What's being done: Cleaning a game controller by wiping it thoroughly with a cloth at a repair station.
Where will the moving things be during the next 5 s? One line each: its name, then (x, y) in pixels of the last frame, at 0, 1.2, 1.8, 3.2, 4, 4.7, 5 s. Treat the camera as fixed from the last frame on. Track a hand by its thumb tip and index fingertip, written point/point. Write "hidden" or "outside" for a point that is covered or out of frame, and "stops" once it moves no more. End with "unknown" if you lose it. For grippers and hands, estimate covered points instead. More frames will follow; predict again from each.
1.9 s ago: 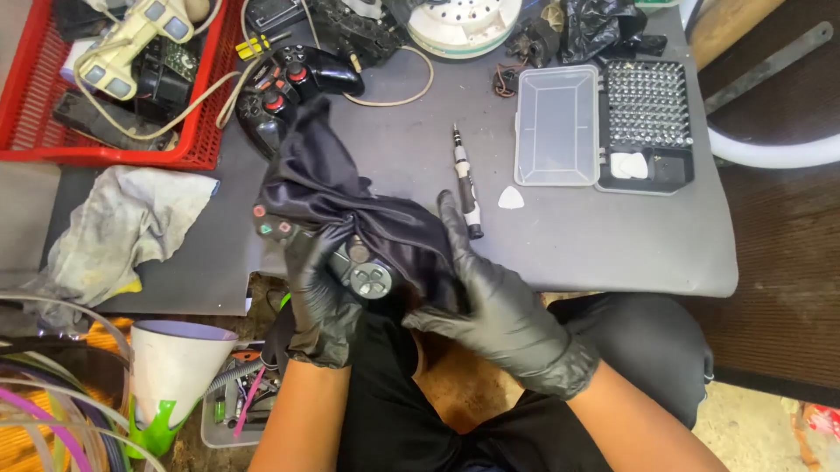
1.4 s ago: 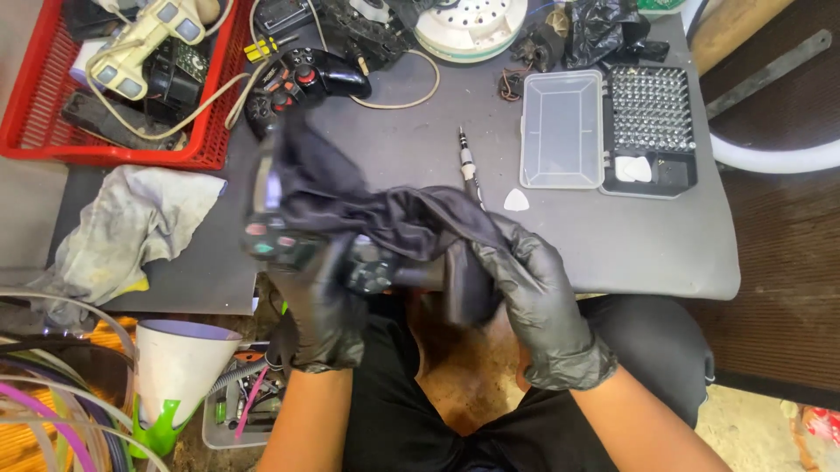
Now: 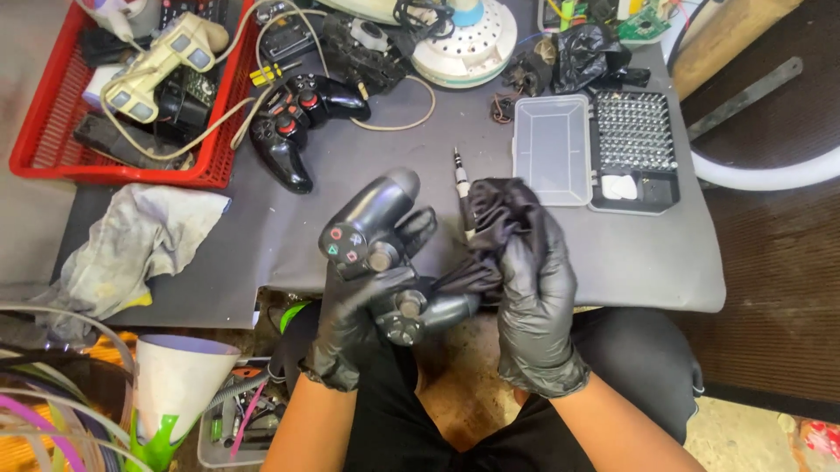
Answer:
black PS4 game controller: (391, 266) (410, 295) (411, 289) (409, 279) (420, 245) (424, 255) (420, 271)
black satin cloth: (496, 233) (436, 255) (457, 264) (475, 250) (462, 275) (493, 244) (467, 271)
left hand: (410, 272)/(393, 207) (429, 310)/(401, 259) (438, 302)/(440, 211) (409, 300)/(376, 264) (427, 202)/(462, 188) (428, 254)/(436, 216) (409, 257)/(376, 265)
right hand: (511, 247)/(529, 204) (465, 287)/(447, 245) (490, 290)/(449, 262) (490, 259)/(467, 236) (481, 289)/(464, 264) (457, 289)/(496, 202) (452, 277)/(448, 247)

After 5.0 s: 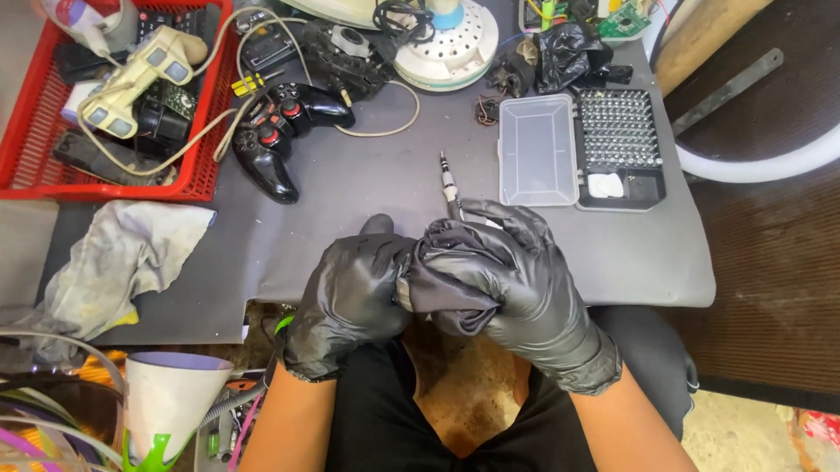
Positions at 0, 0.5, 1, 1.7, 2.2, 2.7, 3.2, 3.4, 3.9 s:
black PS4 game controller: (409, 278) (409, 274) (411, 265) (410, 264) (400, 253) (423, 261) (423, 249) (418, 244) (415, 244)
black satin cloth: (453, 278) (455, 273) (483, 250) (478, 252) (456, 269) (490, 244) (492, 256) (503, 259) (497, 276)
left hand: (399, 263)/(367, 272) (408, 298)/(403, 243) (409, 283)/(418, 241) (407, 282)/(419, 237) (413, 278)/(407, 233) (447, 282)/(432, 235) (437, 308)/(413, 245) (405, 311)/(386, 274) (430, 269)/(418, 273)
right hand: (438, 285)/(432, 255) (437, 287)/(446, 238) (449, 274)/(469, 213) (446, 272)/(464, 218) (443, 308)/(430, 249) (458, 268)/(484, 215) (453, 259)/(458, 251) (457, 265)/(483, 252) (455, 282)/(478, 262)

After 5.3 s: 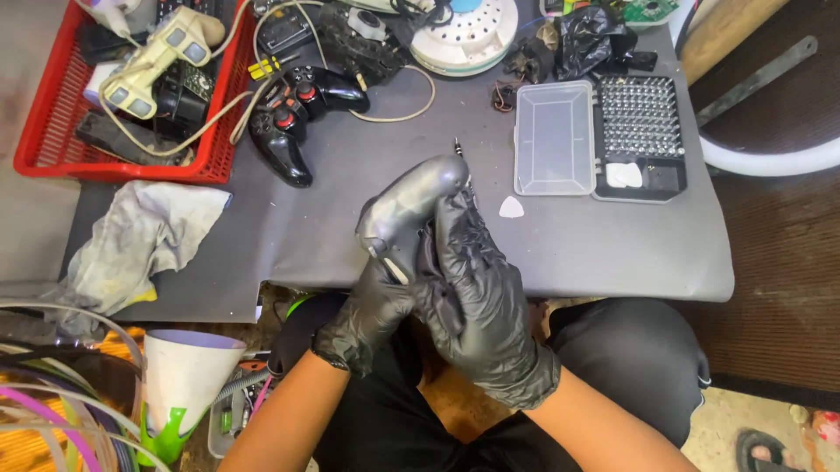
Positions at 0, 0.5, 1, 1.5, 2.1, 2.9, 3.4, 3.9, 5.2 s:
black PS4 game controller: (409, 236) (411, 233) (397, 233) (413, 216) (438, 235) (424, 247) (430, 295) (440, 280) (455, 241)
black satin cloth: (440, 278) (429, 306) (400, 360) (410, 313) (440, 304) (520, 245) (472, 310) (501, 299) (525, 267)
left hand: (428, 291)/(402, 239) (369, 250)/(373, 232) (353, 236)/(365, 214) (354, 234)/(372, 206) (359, 224)/(392, 186) (438, 258)/(443, 254) (458, 292)/(452, 285) (467, 322)/(463, 285) (482, 251)/(481, 186)
right hand: (425, 280)/(449, 213) (408, 298)/(427, 248) (392, 339)/(378, 285) (397, 310)/(415, 235) (418, 287)/(481, 223) (519, 228)/(550, 186) (440, 304)/(430, 249) (498, 264)/(468, 240) (514, 247)/(508, 200)

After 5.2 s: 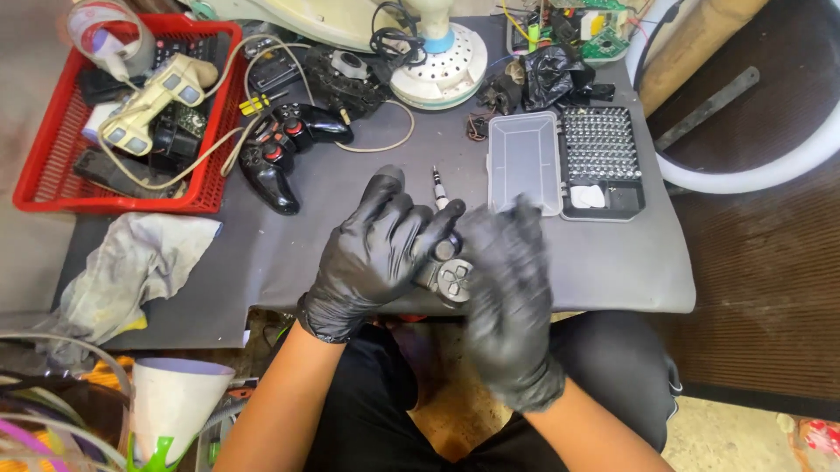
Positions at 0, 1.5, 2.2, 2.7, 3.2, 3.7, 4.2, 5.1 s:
black PS4 game controller: (427, 260) (414, 268) (410, 275) (405, 268) (405, 264) (411, 267) stops
black satin cloth: (488, 282) (472, 256) (447, 300) (471, 254) (456, 238) (474, 248) (446, 285) (471, 285)
left hand: (452, 268)/(449, 208) (424, 284)/(422, 235) (429, 294)/(419, 235) (421, 282)/(418, 231) (418, 255)/(423, 220) (446, 277)/(435, 224) (441, 304)/(432, 223) (422, 324)/(420, 237)
right hand: (478, 264)/(470, 221) (412, 325)/(398, 272) (431, 284)/(426, 240) (413, 312)/(408, 259) (422, 296)/(410, 242) (445, 292)/(423, 252) (436, 294)/(433, 241) (425, 292)/(437, 234)

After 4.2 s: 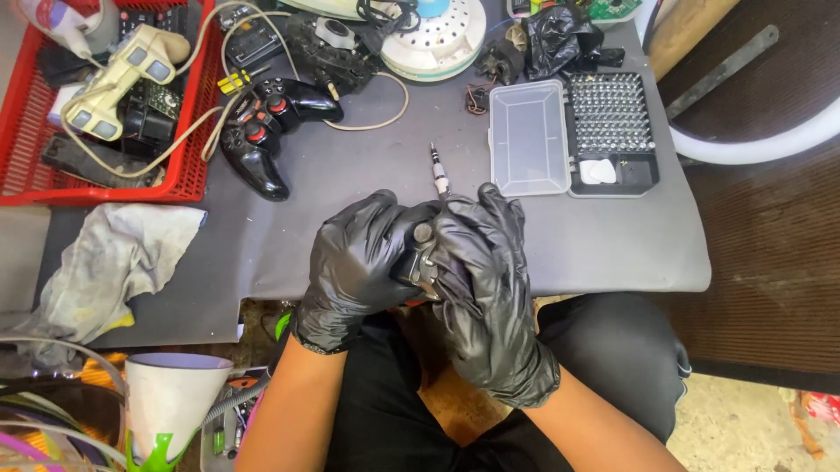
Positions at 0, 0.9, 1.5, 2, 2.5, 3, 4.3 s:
black PS4 game controller: (415, 254) (412, 255) (406, 251) (409, 254) (407, 243) (412, 242) (427, 223)
black satin cloth: (453, 275) (480, 275) (466, 257) (464, 280) (440, 303) (441, 298) (464, 295)
left hand: (446, 293)/(434, 206) (426, 315)/(422, 221) (431, 287)/(418, 206) (440, 271)/(415, 194) (391, 213)/(417, 189) (401, 220)/(421, 188) (366, 207)/(338, 148)
right hand: (442, 285)/(437, 227) (430, 283)/(441, 219) (459, 274)/(462, 199) (474, 259)/(463, 221) (445, 264)/(491, 184) (439, 267)/(493, 189) (484, 254)/(508, 206)

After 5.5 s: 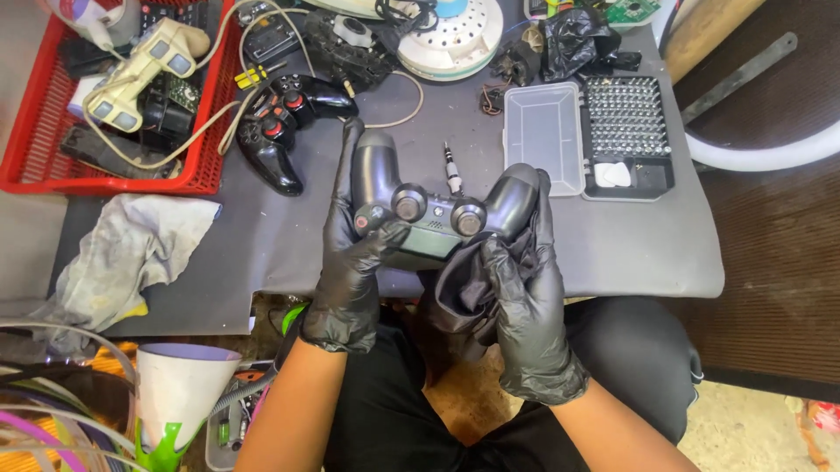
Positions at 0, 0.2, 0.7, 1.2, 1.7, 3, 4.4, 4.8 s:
black PS4 game controller: (436, 223) (441, 222) (448, 224) (450, 224) (450, 217) (439, 224) (346, 221) (365, 210)
black satin cloth: (472, 288) (473, 290) (469, 290) (468, 293) (471, 290) (461, 297) (427, 198) (443, 192)
left hand: (353, 203)/(408, 211) (410, 225)/(400, 176) (441, 253)/(384, 162) (439, 254)/(365, 139) (431, 247)/(357, 135) (402, 239)/(404, 223) (336, 208)/(340, 186) (361, 199)/(356, 185)
right hand: (489, 248)/(542, 186) (485, 253)/(535, 193) (473, 248)/(527, 186) (481, 243)/(518, 190) (462, 252)/(497, 201) (517, 222)/(512, 195) (384, 274)/(376, 197) (437, 241)/(421, 216)

